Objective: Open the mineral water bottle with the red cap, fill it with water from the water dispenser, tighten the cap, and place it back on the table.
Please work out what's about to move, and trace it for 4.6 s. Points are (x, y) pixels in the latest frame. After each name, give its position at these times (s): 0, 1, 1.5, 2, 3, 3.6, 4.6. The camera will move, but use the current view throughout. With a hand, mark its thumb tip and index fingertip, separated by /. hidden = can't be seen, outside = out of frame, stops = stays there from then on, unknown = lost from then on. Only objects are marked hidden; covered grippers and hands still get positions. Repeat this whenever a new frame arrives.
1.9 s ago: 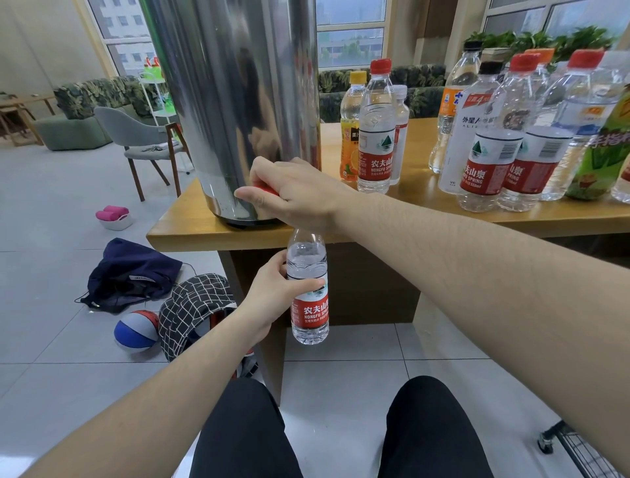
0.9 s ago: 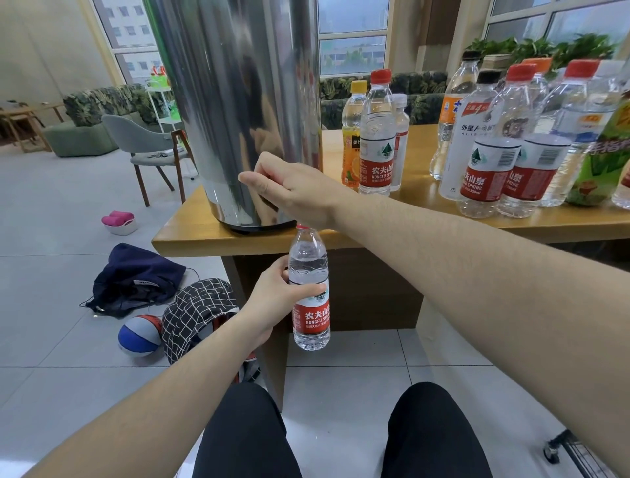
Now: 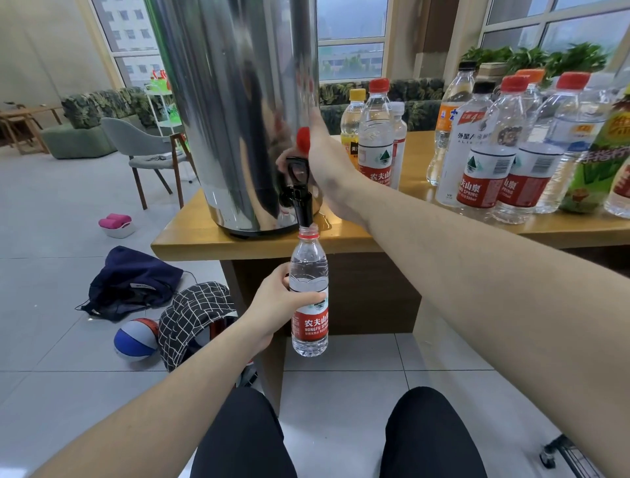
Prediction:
clear water bottle with red and white label: (309, 295) (355, 301) (373, 308) (392, 287) (413, 176) (418, 162) (419, 156)
red bottle cap: (303, 140) (372, 233) (395, 230) (408, 183) (433, 91) stops
clear water bottle with red and white label: (492, 155) (492, 155) (492, 155) (492, 155) (492, 155) (493, 155) (463, 238)
red bottle cap: (515, 83) (515, 83) (515, 83) (515, 83) (515, 83) (519, 79) (519, 152)
left hand: (324, 292)/(303, 264) (375, 304)/(348, 262) (390, 312)/(373, 268) (425, 290)/(393, 245) (446, 173)/(408, 139) (444, 161)/(408, 132) (483, 276)/(444, 214)
right hand: (312, 109)/(279, 152) (355, 238)/(358, 228) (370, 246)/(380, 233) (379, 193)/(407, 204) (471, 144)/(492, 166) (483, 131)/(530, 108) (460, 205)/(494, 191)

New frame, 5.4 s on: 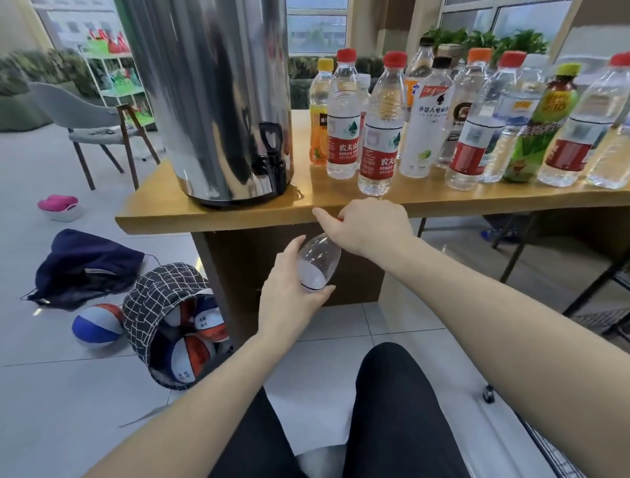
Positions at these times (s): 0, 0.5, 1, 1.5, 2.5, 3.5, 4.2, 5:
clear water bottle with red and white label: (315, 266) (292, 277) (287, 262) (274, 268) (274, 251) (278, 245) stops
red bottle cap: (372, 190) (321, 228) (307, 240) (298, 226) (255, 113) (235, 140) (245, 172) (244, 171)
left hand: (336, 286)/(303, 237) (315, 292)/(300, 242) (303, 283)/(286, 238) (294, 284)/(282, 236) (296, 249)/(270, 213) (298, 246)/(271, 210) (301, 244)/(273, 207) (300, 242)/(276, 211)
right hand: (314, 206)/(347, 237) (302, 224)/(326, 238) (296, 214)/(323, 244) (296, 236)/(293, 218) (254, 102)/(252, 121) (235, 135)/(236, 144) (236, 176)/(235, 173) (234, 177)/(234, 175)

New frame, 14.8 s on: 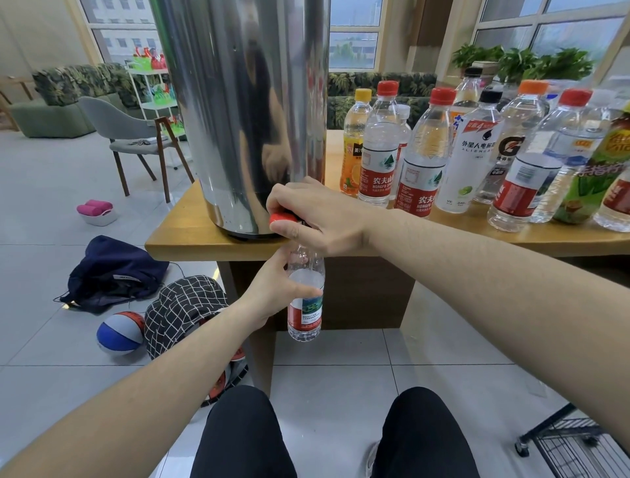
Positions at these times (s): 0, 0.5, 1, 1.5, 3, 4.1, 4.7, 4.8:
right hand: (269, 222)/(271, 218) (270, 222)/(271, 217) (270, 221)/(273, 216) (269, 221)/(270, 215) (272, 219)/(272, 215) (269, 207)/(272, 210) (268, 196)/(269, 202) (269, 195)/(269, 201)

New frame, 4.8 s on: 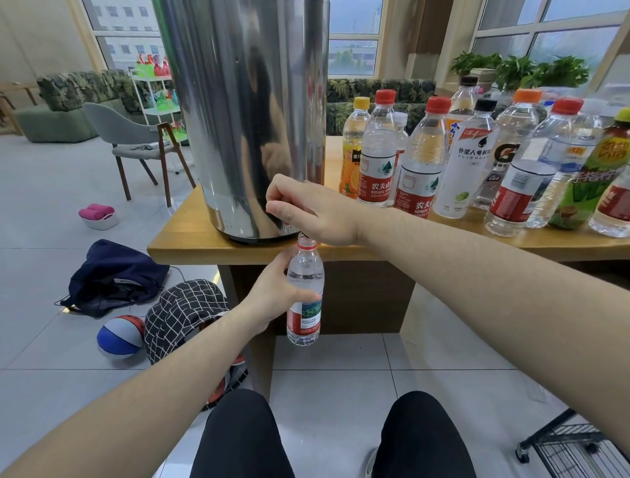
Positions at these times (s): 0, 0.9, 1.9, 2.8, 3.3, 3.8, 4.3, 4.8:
clear water bottle with red and white label: (304, 295) (306, 295) (351, 309) (386, 301) (409, 294) (440, 281) (468, 244) (500, 186)
red bottle cap: hidden (295, 160) (364, 248) (403, 241) (421, 227) (453, 216) (518, 169) (519, 110)
left hand: (322, 294)/(303, 252) (322, 297)/(305, 253) (370, 316)/(354, 264) (406, 310)/(393, 256) (430, 298)/(418, 247) (462, 289)/(451, 231) (508, 254)/(462, 200) (533, 190)/(492, 152)
right hand: (269, 201)/(269, 207) (290, 145)/(288, 176) (363, 254)/(349, 240) (385, 248)/(403, 241) (396, 224)/(433, 234) (435, 210)/(473, 226) (490, 147)/(523, 188) (541, 178)/(557, 192)

